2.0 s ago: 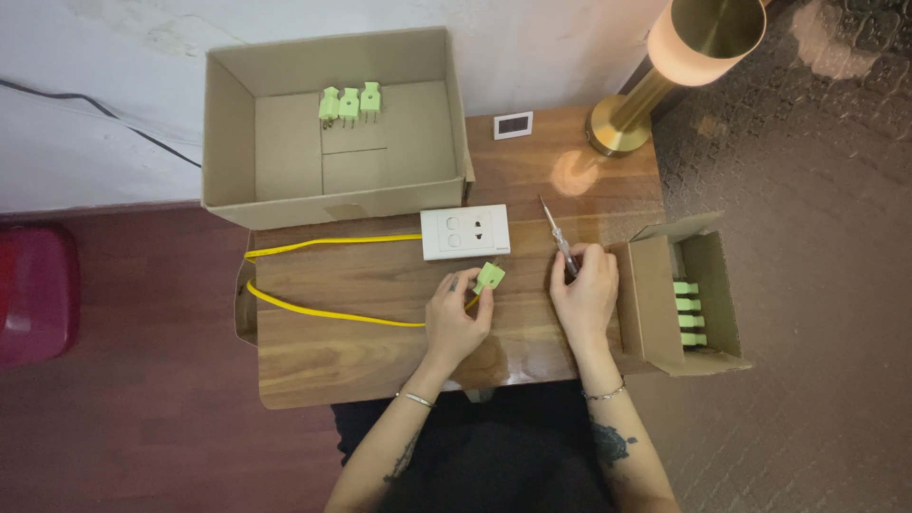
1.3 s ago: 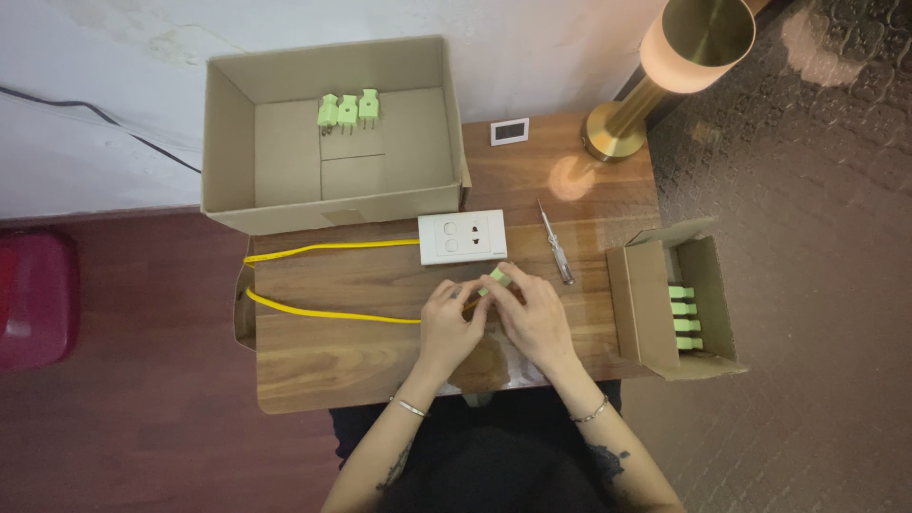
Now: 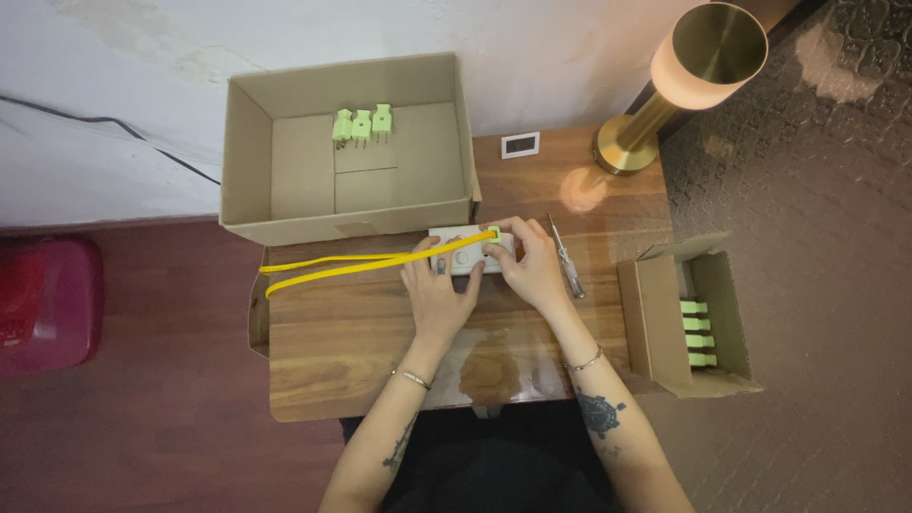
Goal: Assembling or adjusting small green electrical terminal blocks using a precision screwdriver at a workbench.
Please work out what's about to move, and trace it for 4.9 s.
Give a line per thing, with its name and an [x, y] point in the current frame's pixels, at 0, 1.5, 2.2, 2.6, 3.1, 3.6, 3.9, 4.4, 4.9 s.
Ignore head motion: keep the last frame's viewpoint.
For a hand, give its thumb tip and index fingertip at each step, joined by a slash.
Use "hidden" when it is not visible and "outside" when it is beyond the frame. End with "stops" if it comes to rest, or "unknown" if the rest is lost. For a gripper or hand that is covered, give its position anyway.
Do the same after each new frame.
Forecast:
left hand: [480, 263]/[457, 243] [478, 262]/[458, 240] [479, 262]/[458, 246] [454, 254]/[443, 243] [461, 253]/[444, 238] [453, 255]/[447, 239] [467, 258]/[453, 239] stops

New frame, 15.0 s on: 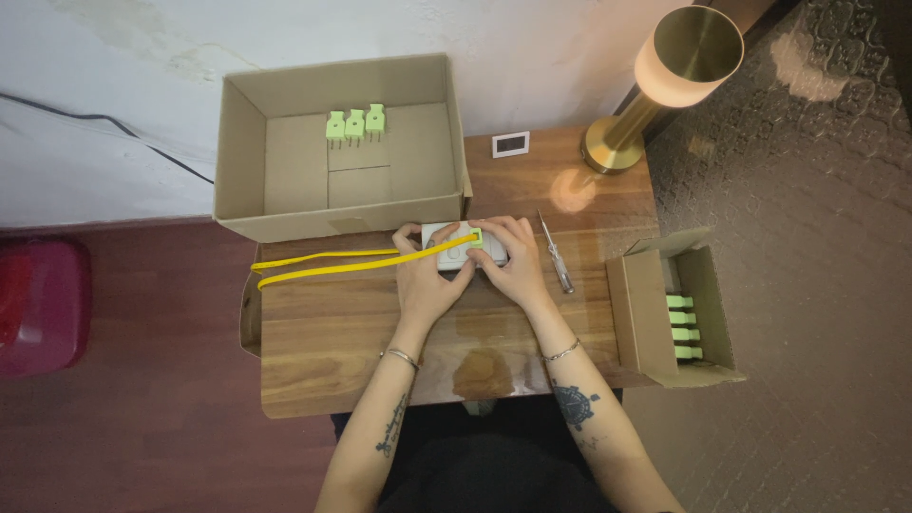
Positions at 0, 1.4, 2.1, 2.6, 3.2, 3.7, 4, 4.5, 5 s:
clear-handled tester screwdriver: [556, 254] [556, 254] [552, 253] [556, 256] [529, 279] [521, 277] stops
green wired two-pin plug: [476, 238] [503, 278] [506, 293] stops
yellow power cable: [365, 266] [371, 293] stops
left hand: [474, 262]/[458, 226] [503, 327]/[500, 324] [510, 307]/[501, 288] stops
right hand: [465, 251]/[471, 225] [496, 291]/[500, 268] [546, 278]/[560, 264] [555, 267]/[571, 267] [521, 282]/[528, 281] [509, 281]/[520, 278] [510, 285]/[513, 280] [526, 286]/[499, 275] [507, 289]/[518, 287]

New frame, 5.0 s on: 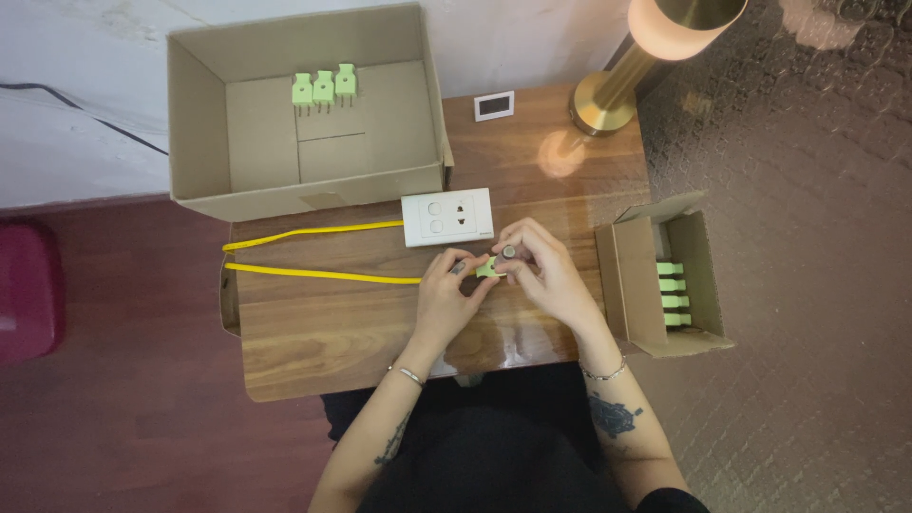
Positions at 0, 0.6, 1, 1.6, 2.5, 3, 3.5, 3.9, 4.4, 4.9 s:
right hand: [493, 263]/[504, 261] [492, 274]/[501, 257] [499, 261]/[483, 239] [505, 258]/[480, 255] [489, 275]/[485, 240] [505, 257]/[482, 252] [487, 273]/[494, 258] [506, 255]/[483, 238] [491, 267]/[488, 257] [497, 269]/[490, 235]

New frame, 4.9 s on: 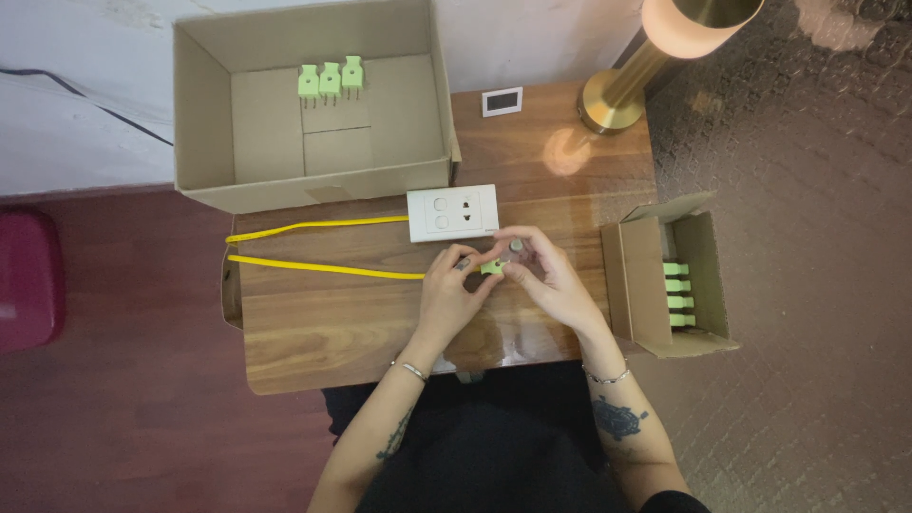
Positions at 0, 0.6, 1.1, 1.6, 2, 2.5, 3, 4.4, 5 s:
clear-handled tester screwdriver: [510, 252] [513, 249] [552, 228] stops
left hand: [499, 278]/[492, 259] [499, 278]/[492, 256] [500, 277]/[493, 256] [494, 281]/[491, 258] [490, 295]/[490, 273] [468, 286]/[468, 280] stops
right hand: [504, 265]/[497, 231] [505, 254]/[503, 241] [554, 239]/[559, 236] [548, 252]/[543, 248] [505, 292]/[505, 267] [502, 292]/[502, 270] [512, 268]/[517, 246] [527, 257]/[518, 252] [526, 266]/[521, 266]

